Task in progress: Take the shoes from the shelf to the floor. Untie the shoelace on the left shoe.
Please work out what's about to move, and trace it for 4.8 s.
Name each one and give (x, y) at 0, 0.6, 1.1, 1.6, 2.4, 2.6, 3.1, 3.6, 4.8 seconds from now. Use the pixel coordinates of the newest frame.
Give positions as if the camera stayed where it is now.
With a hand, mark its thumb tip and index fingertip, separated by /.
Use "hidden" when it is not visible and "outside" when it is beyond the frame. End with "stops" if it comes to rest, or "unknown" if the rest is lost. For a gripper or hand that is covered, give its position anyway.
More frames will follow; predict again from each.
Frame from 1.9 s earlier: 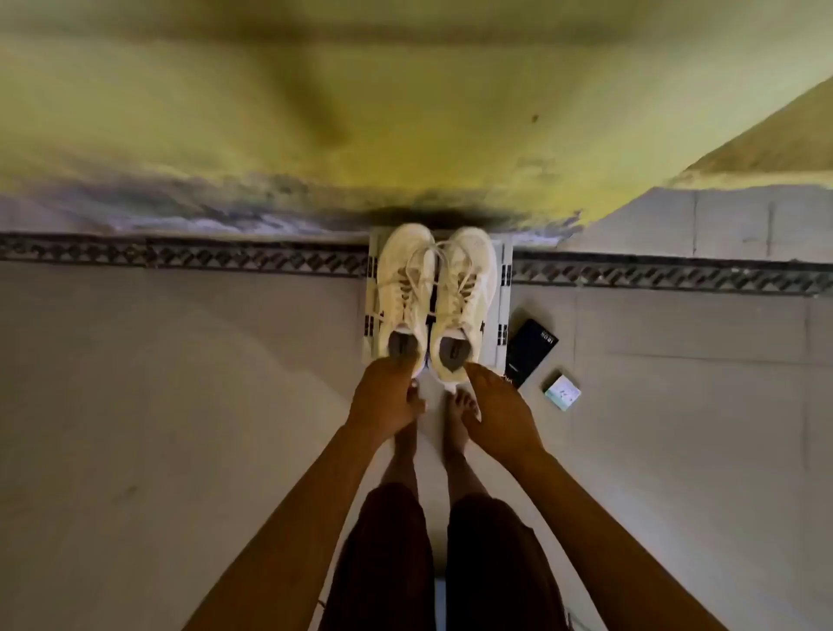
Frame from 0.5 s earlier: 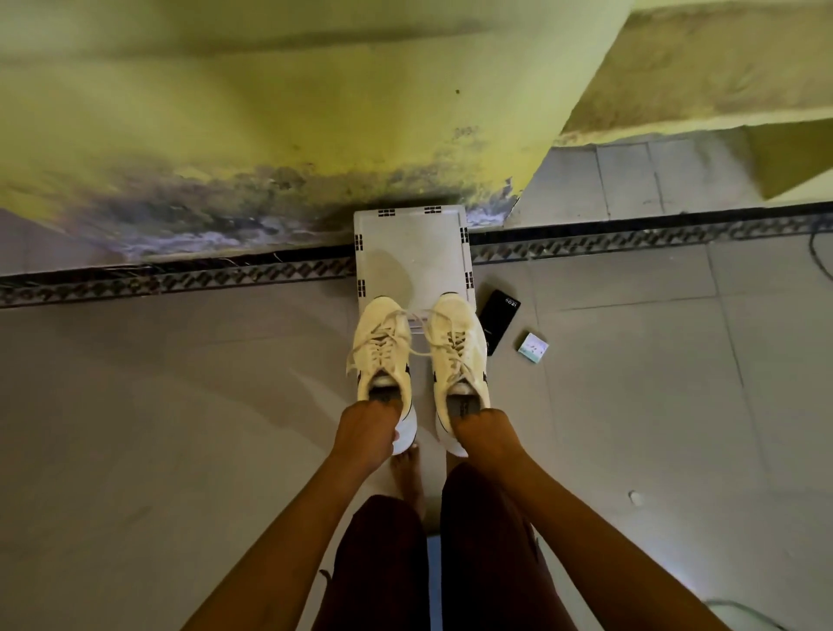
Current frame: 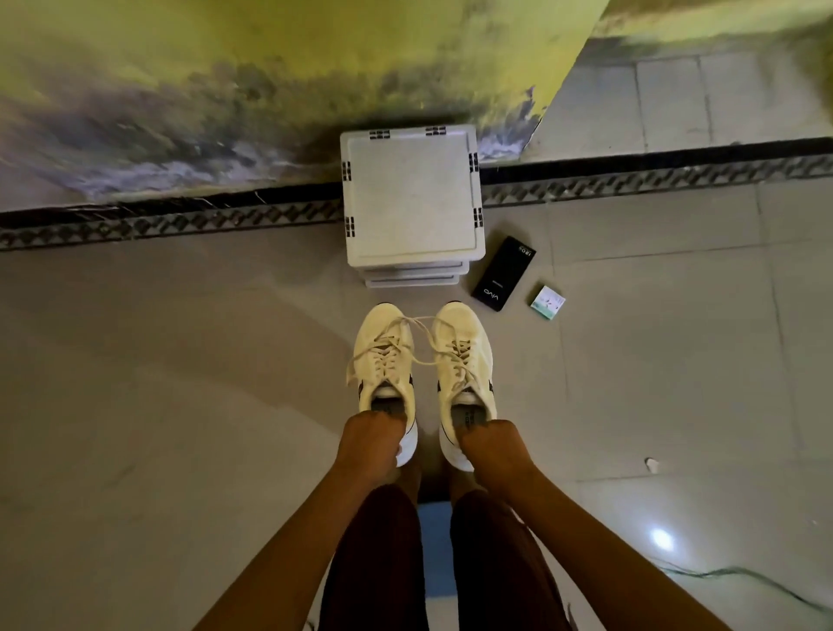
white sneaker: (385, 371) (397, 344) (399, 353) (400, 368) (398, 366) (398, 360) stops
white sneaker: (453, 328) (448, 342) (443, 349) (443, 359) stops
white shoelace: (385, 351) (397, 339) (397, 348) (397, 360) stops
left hand: (396, 431)/(396, 415) (404, 390)/(405, 375) (411, 398)/(410, 374) (410, 398)/(412, 381) (400, 379)/(397, 366) (398, 374)/(392, 349) (396, 371)/(393, 355) (396, 372)/(396, 365) (407, 367)/(406, 367)

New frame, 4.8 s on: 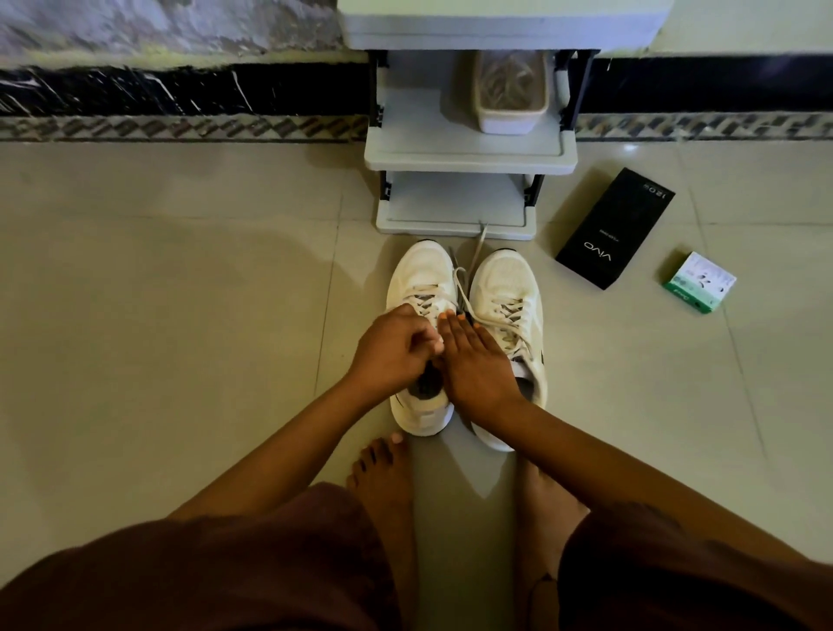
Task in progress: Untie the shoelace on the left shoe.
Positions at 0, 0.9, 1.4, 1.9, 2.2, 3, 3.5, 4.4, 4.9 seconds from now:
white shoelace: (426, 308) (423, 319) (434, 328) (435, 334) (432, 327) (440, 337) (441, 331) (433, 343) (456, 324)
left hand: (437, 344)/(434, 344) (426, 341)/(427, 334) (425, 350)/(421, 344) (405, 376)/(411, 362) (445, 327)/(445, 316) (432, 346)/(435, 333) (440, 344)/(437, 334) (414, 362)/(422, 332) (458, 330)/(458, 330)
right hand: (435, 352)/(442, 309) (433, 352)/(441, 309) (434, 353)/(440, 308) (433, 356)/(437, 308) (432, 354)/(437, 312) (431, 352)/(430, 318) (433, 356)/(438, 322) (433, 357)/(430, 321) (437, 356)/(434, 327)

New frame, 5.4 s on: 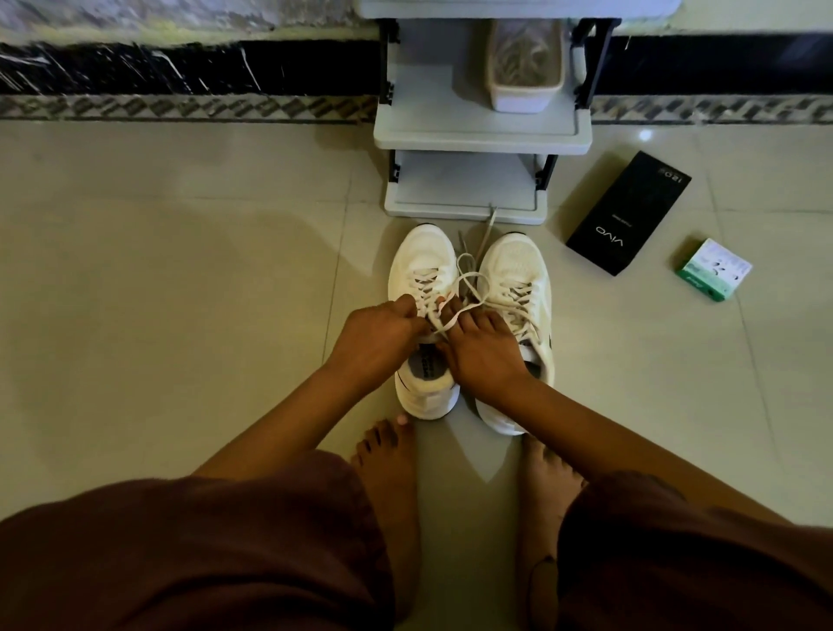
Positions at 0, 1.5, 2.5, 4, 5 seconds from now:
white shoelace: (440, 315) (433, 317) (434, 302) (427, 302) (421, 306)
left hand: (425, 331)/(434, 316) (411, 333)/(407, 320) (415, 341)/(422, 298) (420, 333)/(416, 311) (423, 342)/(414, 325)
right hand: (439, 336)/(442, 298) (441, 335)/(443, 295) (435, 332)/(445, 301) (435, 351)/(432, 325) (409, 318)/(407, 317)

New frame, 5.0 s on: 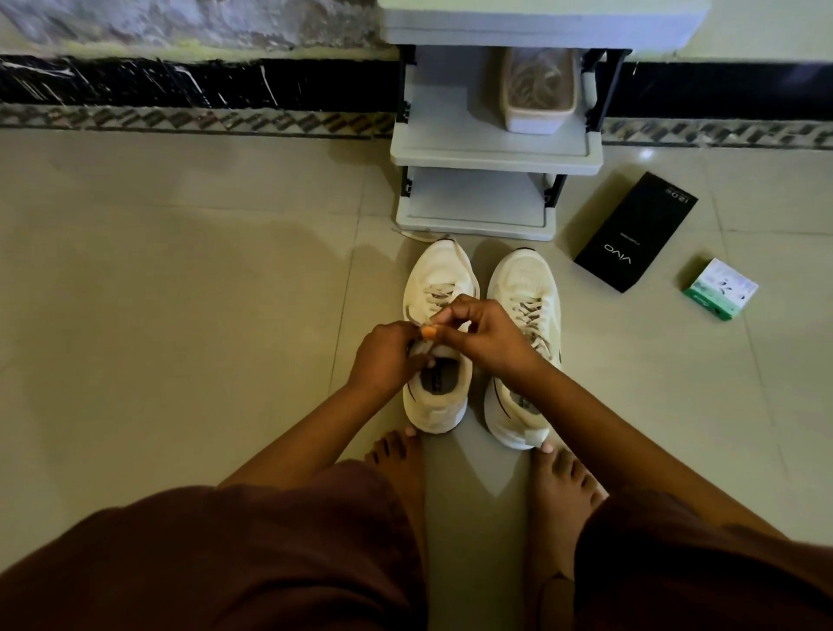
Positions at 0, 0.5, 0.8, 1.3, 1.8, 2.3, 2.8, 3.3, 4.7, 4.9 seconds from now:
left hand: (435, 354)/(426, 337) (432, 357)/(425, 337) (438, 358)/(429, 332) (438, 357)/(430, 336) (433, 357)/(424, 342) (437, 357)/(429, 329) (437, 356)/(431, 335) (436, 354)/(430, 335) (442, 327)/(436, 311) (446, 322)/(447, 320)
right hand: (424, 331)/(422, 330) (427, 334)/(429, 329) (454, 365)/(453, 345) (434, 339)/(435, 314) (427, 343)/(433, 336) (445, 323)/(444, 316) (454, 336)/(464, 328) (422, 318)/(424, 318) (454, 344)/(458, 305) (456, 345)/(462, 304)

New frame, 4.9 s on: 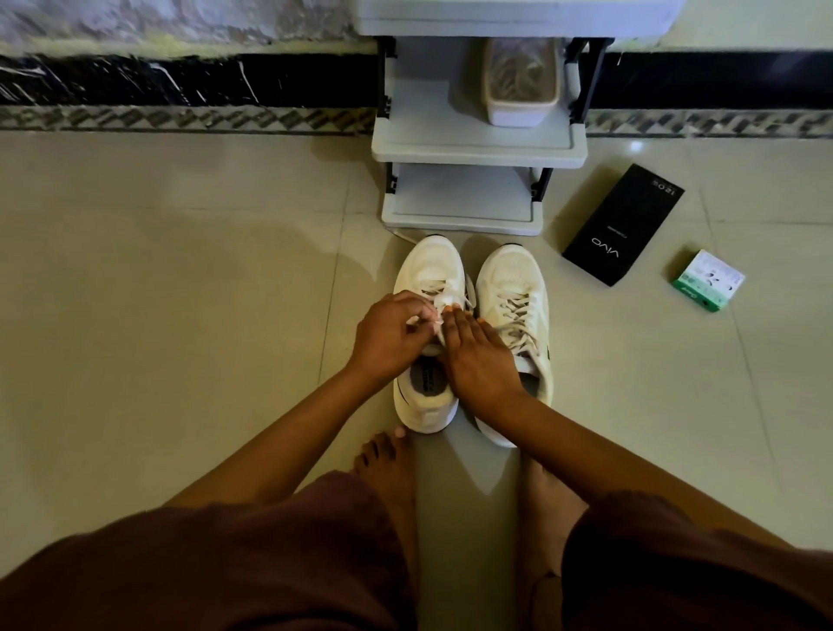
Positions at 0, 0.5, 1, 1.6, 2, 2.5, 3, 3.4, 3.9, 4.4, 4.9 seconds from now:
white shoelace: (432, 312) (435, 306) (437, 312) (442, 318) (445, 328) (444, 318) (446, 311) (458, 305) (452, 320) (444, 314) (432, 316)
left hand: (432, 321)/(433, 319) (431, 324)/(429, 320) (429, 323)/(431, 315) (439, 319)/(443, 317) (430, 330)/(431, 320) (433, 335)/(437, 314) (430, 332)/(438, 313) (451, 311)/(456, 308) (440, 329)/(441, 326) (427, 325)/(429, 319) (420, 341)/(408, 319)
right hand: (443, 344)/(448, 302) (440, 344)/(447, 303) (437, 346)/(446, 304) (437, 346)/(440, 307) (436, 345)/(437, 310) (438, 347)/(443, 313) (435, 348)/(440, 310) (436, 348)/(443, 317) stops

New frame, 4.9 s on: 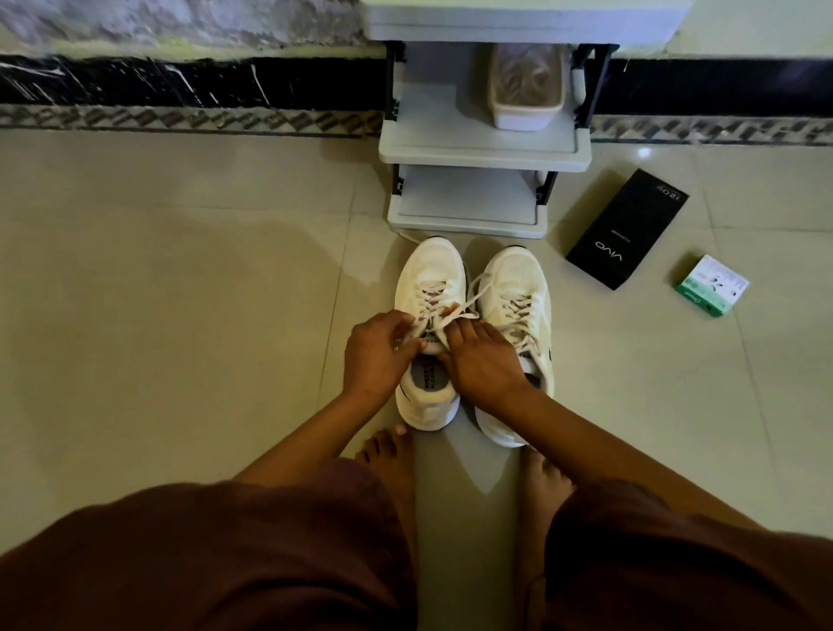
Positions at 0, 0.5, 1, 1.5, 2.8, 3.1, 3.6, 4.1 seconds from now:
left hand: (423, 339)/(411, 318) (421, 335)/(415, 307) (420, 332)/(420, 317) (440, 341)/(430, 333) (428, 348)/(422, 320) (430, 351)/(425, 325) (433, 351)/(420, 321) (432, 350)/(418, 330)
right hand: (438, 347)/(447, 319) (438, 345)/(446, 317) (438, 347)/(448, 318) (437, 344)/(449, 321) (419, 316)/(421, 321) (432, 336)/(430, 314) (432, 330)/(432, 309) (423, 323)/(433, 320)

